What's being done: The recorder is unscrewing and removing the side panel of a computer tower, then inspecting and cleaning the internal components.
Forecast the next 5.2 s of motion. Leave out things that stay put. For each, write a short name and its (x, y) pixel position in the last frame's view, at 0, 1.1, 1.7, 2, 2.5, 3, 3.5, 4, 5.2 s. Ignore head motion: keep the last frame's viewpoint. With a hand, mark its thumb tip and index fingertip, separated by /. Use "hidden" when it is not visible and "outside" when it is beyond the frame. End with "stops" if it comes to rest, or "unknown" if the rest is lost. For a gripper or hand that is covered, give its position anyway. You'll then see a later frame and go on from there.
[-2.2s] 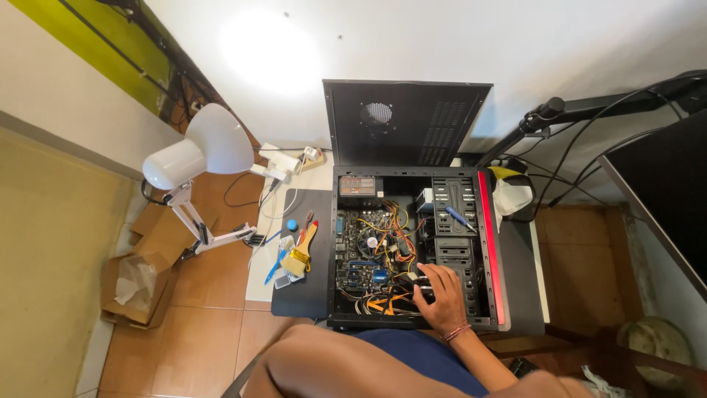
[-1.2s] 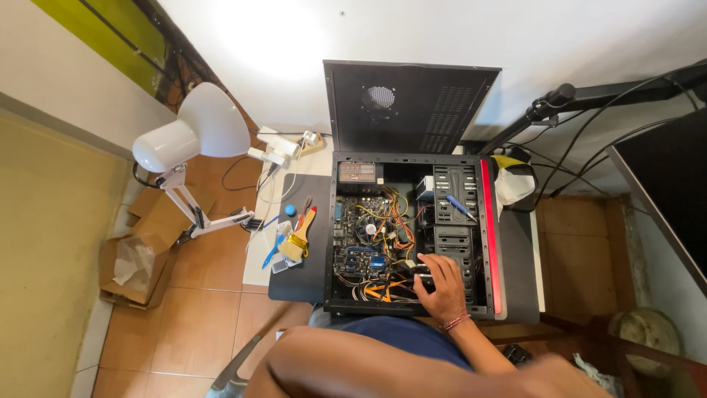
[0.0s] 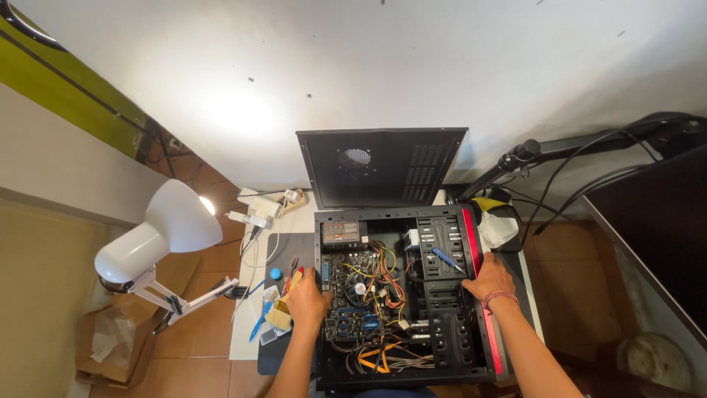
black computer tower with red trim: (404, 296) (401, 289) (398, 281) (399, 285) (399, 278) stops
small blue screwdriver: (446, 260) (446, 260) (446, 260) (440, 251) (443, 264) (437, 297) (433, 296) (431, 300) (366, 294)
left hand: (324, 290)/(311, 268) (320, 285)/(310, 271) (316, 280)/(307, 261) (328, 299)/(308, 266) (334, 322)/(310, 289) (332, 317)/(312, 282) (329, 311)/(311, 278) (327, 312)/(309, 280) (315, 322)/(291, 287)
right hand: (464, 283)/(487, 257) (462, 279)/(485, 256) (457, 269)/(478, 244) (443, 263)/(449, 238) (445, 277)/(449, 266) (446, 305)/(445, 300) (443, 306)/(448, 305) (444, 310)/(447, 313) (359, 300)/(363, 293)

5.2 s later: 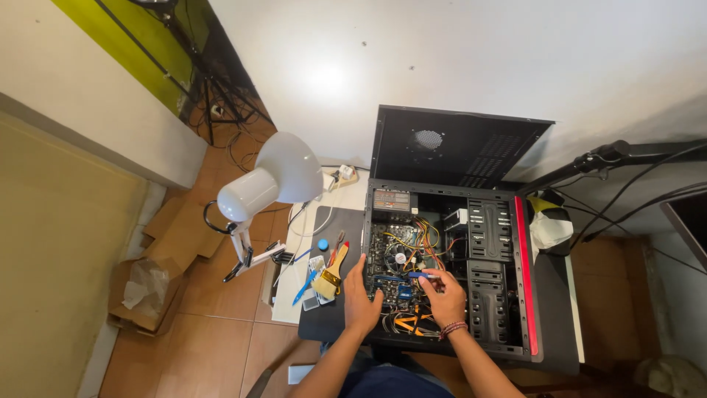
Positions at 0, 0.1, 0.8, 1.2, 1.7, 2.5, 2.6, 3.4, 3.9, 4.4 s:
small blue screwdriver: (419, 275) (410, 273) (348, 232) (351, 226) (346, 228) (338, 230) (340, 230) (377, 231) (364, 221) (388, 219)
left hand: (379, 292)/(361, 255) (377, 289)/(358, 254) (345, 232)/(345, 228) (346, 223)/(348, 218) (340, 231)/(344, 226) (339, 229)/(342, 224) (341, 229)/(343, 223) (375, 230)/(376, 224) (373, 218)/(375, 212) (400, 218)/(400, 212)
right hand: (422, 279)/(426, 273) (413, 274)/(415, 270) (365, 232)/(365, 229) (357, 215)/(361, 214) (354, 226)/(369, 218) (370, 239)/(380, 239) (372, 240)/(383, 240) (424, 248)/(445, 255) (433, 242)/(451, 248) (460, 232)/(479, 250)

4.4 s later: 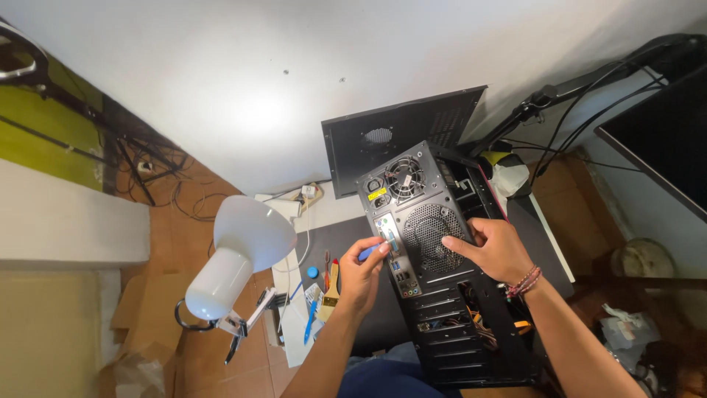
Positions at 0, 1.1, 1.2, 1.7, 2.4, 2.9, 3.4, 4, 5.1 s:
small blue screwdriver: (371, 251) (387, 245) (387, 243) (393, 198) (398, 195) (401, 192) (405, 189) stops
left hand: (383, 249)/(380, 242) (402, 245)/(398, 238) (401, 243)/(397, 236) (404, 198)/(398, 189) (411, 195)/(401, 182) (411, 195)/(406, 182) (413, 191)/(402, 192) (412, 191)/(400, 185) (411, 192)/(399, 187)
right hand: (447, 243)/(471, 252) (429, 205)/(437, 167) (429, 206)/(436, 168) (429, 210)/(439, 167) (424, 211)/(436, 168) stops

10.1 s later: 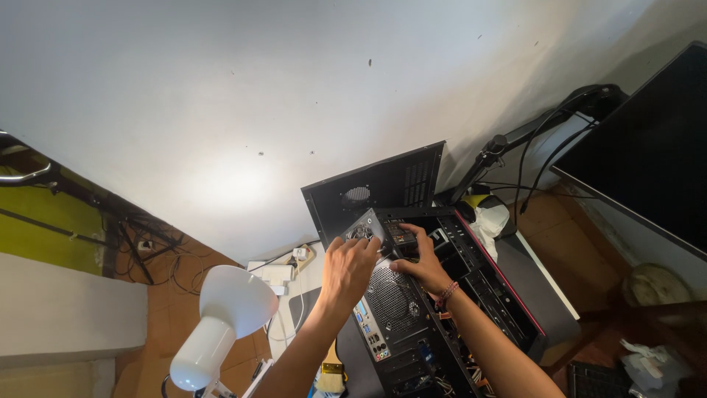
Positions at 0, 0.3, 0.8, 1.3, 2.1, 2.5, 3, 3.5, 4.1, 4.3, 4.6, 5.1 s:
black computer tower with red trim: (431, 307) (432, 306) (432, 308) (432, 308) (432, 311) (432, 311) (427, 318) (420, 318) (416, 321) (418, 321) (419, 319) (424, 322)
small blue screwdriver: hidden hidden hidden hidden hidden (376, 249) (360, 332) outside (345, 396) (342, 395) (341, 377) (341, 352)
left hand: (380, 254)/(371, 249) (380, 251)/(369, 254) (382, 249)/(375, 247) (376, 253)/(376, 245) (377, 253)/(374, 248) (378, 251)/(376, 245) (339, 306)/(338, 314) outside (355, 396)/(350, 397) (351, 389)/(351, 397) (346, 373)/(350, 380) (346, 354)/(347, 352)

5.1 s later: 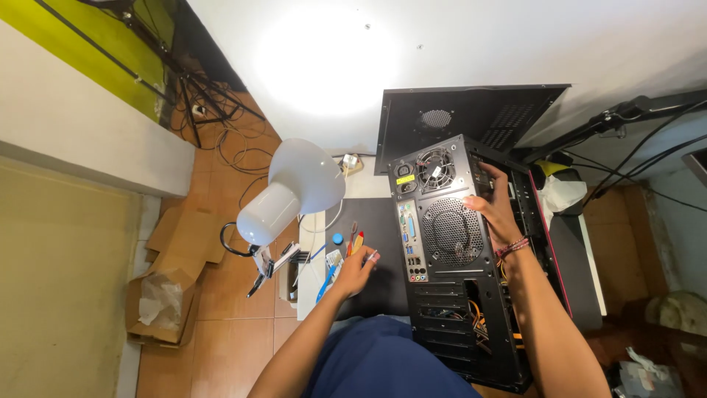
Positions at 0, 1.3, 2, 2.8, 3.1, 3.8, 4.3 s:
small blue screwdriver: (370, 255) (374, 208) (379, 178) (379, 164) (383, 161) (389, 160) (389, 160)
left hand: (375, 259)/(375, 258) (380, 209)/(378, 195) (388, 180)/(380, 170) (385, 165)/(383, 157) (387, 164)/(387, 154) stops

